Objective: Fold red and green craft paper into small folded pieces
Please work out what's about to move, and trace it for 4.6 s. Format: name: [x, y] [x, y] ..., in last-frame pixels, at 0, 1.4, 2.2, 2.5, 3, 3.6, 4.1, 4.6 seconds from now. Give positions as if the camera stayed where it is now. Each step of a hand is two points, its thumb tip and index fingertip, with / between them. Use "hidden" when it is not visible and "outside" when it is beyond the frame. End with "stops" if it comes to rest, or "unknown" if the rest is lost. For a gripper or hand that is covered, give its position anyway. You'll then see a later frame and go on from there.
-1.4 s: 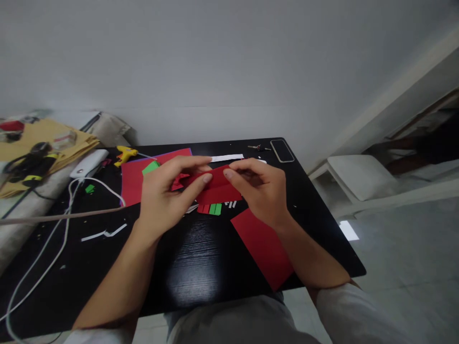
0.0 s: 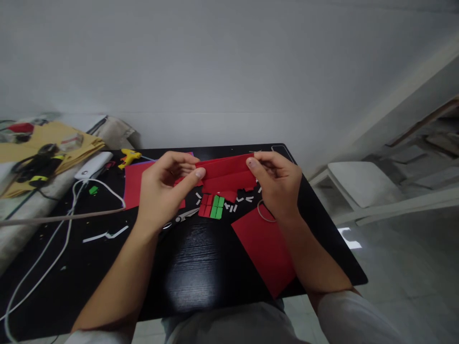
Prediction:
creased red paper sheet: [224, 174] [227, 170] [222, 170] [216, 169] [219, 178] [219, 184] [220, 187] [222, 189]
left hand: [205, 170]/[197, 162] [216, 175]/[207, 175] [206, 169]/[200, 178] [201, 166]/[197, 178] [198, 161]/[201, 158] [211, 176]/[212, 171] [211, 177]/[213, 175] [218, 181]/[222, 169]
right hand: [248, 159]/[247, 160] [249, 155]/[249, 155] [245, 156]/[241, 155] [242, 179]/[233, 165] [233, 173]/[238, 169] [230, 172]/[230, 171] [231, 172]/[229, 171] [230, 173]/[231, 167]

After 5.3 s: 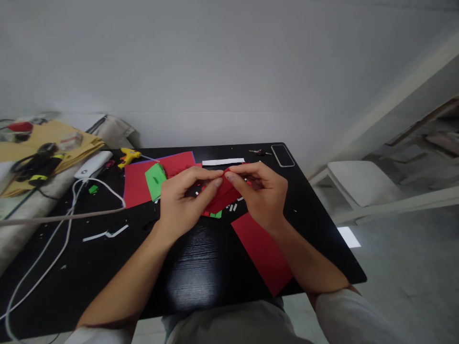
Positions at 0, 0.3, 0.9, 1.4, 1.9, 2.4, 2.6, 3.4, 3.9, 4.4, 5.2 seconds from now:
creased red paper sheet: [222, 192] [222, 192] [228, 181] [226, 178] [226, 177] [229, 178] [230, 175] [213, 176] [213, 186] [220, 205] [220, 196]
left hand: [219, 181]/[222, 174] [219, 181]/[223, 174] [217, 186]/[210, 179] [210, 178]/[205, 176] [210, 177]/[207, 176] [207, 170]/[205, 176] [215, 171]/[208, 178] [193, 159]/[193, 162] [204, 168]/[204, 173] [224, 188]/[222, 194] [215, 181]/[214, 181]
right hand: [227, 173]/[229, 171] [225, 176]/[228, 166] [246, 158]/[246, 160] [249, 160]/[248, 160] [253, 157]/[253, 156] [251, 157]/[252, 157] [252, 156]/[252, 155] [239, 164]/[240, 166] [232, 183]/[235, 179] [224, 185]/[225, 187] [229, 173]/[232, 179]

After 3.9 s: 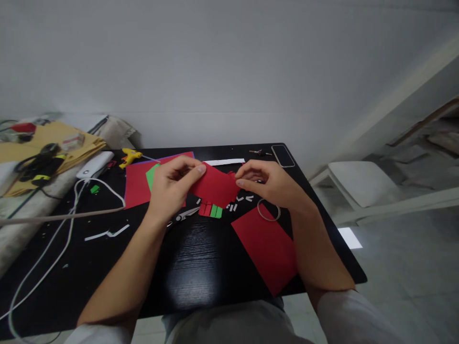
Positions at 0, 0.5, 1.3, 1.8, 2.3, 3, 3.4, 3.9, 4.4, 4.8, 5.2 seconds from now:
creased red paper sheet: [214, 185] [221, 204] [221, 195] [218, 200] [217, 205] [213, 202] [217, 208] [224, 206] [226, 212] [230, 209] [235, 196]
left hand: [206, 167]/[205, 172] [225, 187]/[223, 193] [217, 180]/[215, 180] [218, 184]/[217, 188] [221, 190]/[220, 194] [217, 187]/[214, 190] [219, 190]/[218, 196] [219, 189]/[217, 194] [214, 196]/[217, 201] [210, 195]/[212, 201] [200, 185]/[200, 191]
right hand: [233, 182]/[236, 178] [225, 184]/[226, 186] [230, 172]/[233, 178] [225, 187]/[226, 186] [225, 192]/[225, 192] [228, 189]/[230, 189] [226, 192]/[227, 193] [223, 192]/[224, 190] [223, 196]/[221, 197] [227, 193]/[225, 194] [234, 178]/[236, 180]

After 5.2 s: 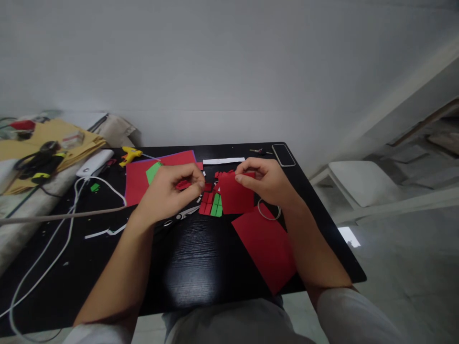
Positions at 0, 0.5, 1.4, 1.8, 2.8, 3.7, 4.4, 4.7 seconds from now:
creased red paper sheet: [236, 194] [230, 203] [236, 196] [230, 204] [235, 197] [224, 181] [224, 190] [221, 195]
left hand: [201, 183]/[201, 189] [219, 188]/[221, 183] [216, 183]/[214, 178] [222, 187]/[221, 191] [214, 180]/[212, 181] [209, 169]/[205, 170] stops
right hand: [235, 177]/[237, 178] [226, 189]/[226, 190] [236, 181]/[237, 182] [225, 191]/[225, 191] [234, 179]/[235, 181] [240, 170]/[234, 161] [240, 172]/[232, 163] [238, 175]/[231, 167]

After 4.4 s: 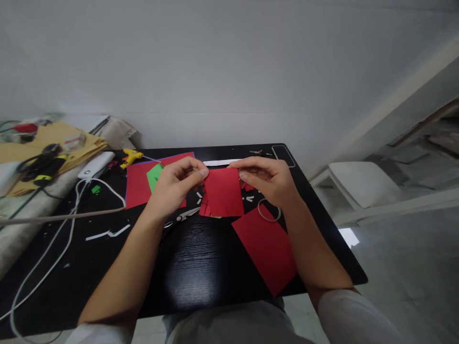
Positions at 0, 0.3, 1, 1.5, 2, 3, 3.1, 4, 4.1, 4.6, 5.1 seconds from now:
creased red paper sheet: [223, 192] [220, 196] [214, 199] [225, 177] [218, 172] [220, 172] [220, 172] [211, 195] [210, 196] stops
left hand: [210, 170]/[206, 174] [211, 171]/[207, 174] [208, 169]/[204, 171] [205, 163]/[207, 169] [210, 170]/[204, 168] [210, 171]/[204, 168] [210, 171]/[204, 168] [218, 178]/[217, 181] [212, 177]/[212, 180] [222, 184]/[221, 187] [213, 180]/[212, 183]
right hand: [239, 174]/[231, 165] [237, 177]/[230, 169] [236, 182]/[231, 171] [231, 171]/[232, 172] [233, 171]/[233, 168] [238, 166]/[234, 169] [238, 163]/[234, 170] [227, 179]/[229, 180] [230, 178]/[232, 180] [223, 186]/[228, 177] [231, 178]/[233, 172]

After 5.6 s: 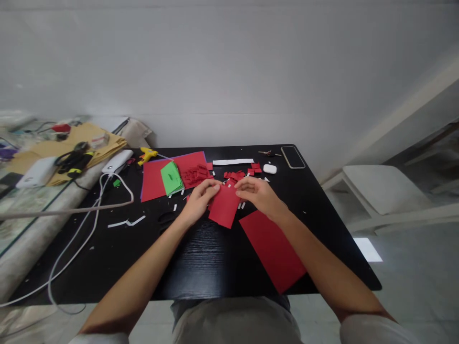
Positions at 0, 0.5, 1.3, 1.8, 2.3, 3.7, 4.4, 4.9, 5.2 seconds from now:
creased red paper sheet: [224, 205] [231, 222] [234, 216] [239, 212] [245, 205] [238, 213] [236, 218] [235, 219] [228, 225]
red and green folded paper block: hidden [223, 197] [223, 197] [222, 202] [223, 198] [219, 208] stops
small folded red paper piece: hidden hidden hidden hidden hidden hidden [203, 177] [210, 210] [231, 214]
left hand: [221, 184]/[224, 185] [222, 215]/[228, 210] [217, 205]/[218, 195] [217, 211]/[220, 205] [218, 204]/[221, 203] [209, 177]/[205, 171] [206, 179]/[204, 178] [214, 192]/[210, 190] [231, 214]/[232, 207]
right hand: [234, 192]/[235, 188] [237, 206]/[239, 204] [242, 209]/[237, 200] [246, 201]/[243, 197] [253, 197]/[249, 191] [246, 202]/[243, 196] [242, 206]/[238, 200] [240, 209]/[236, 202] [231, 220]/[229, 211]

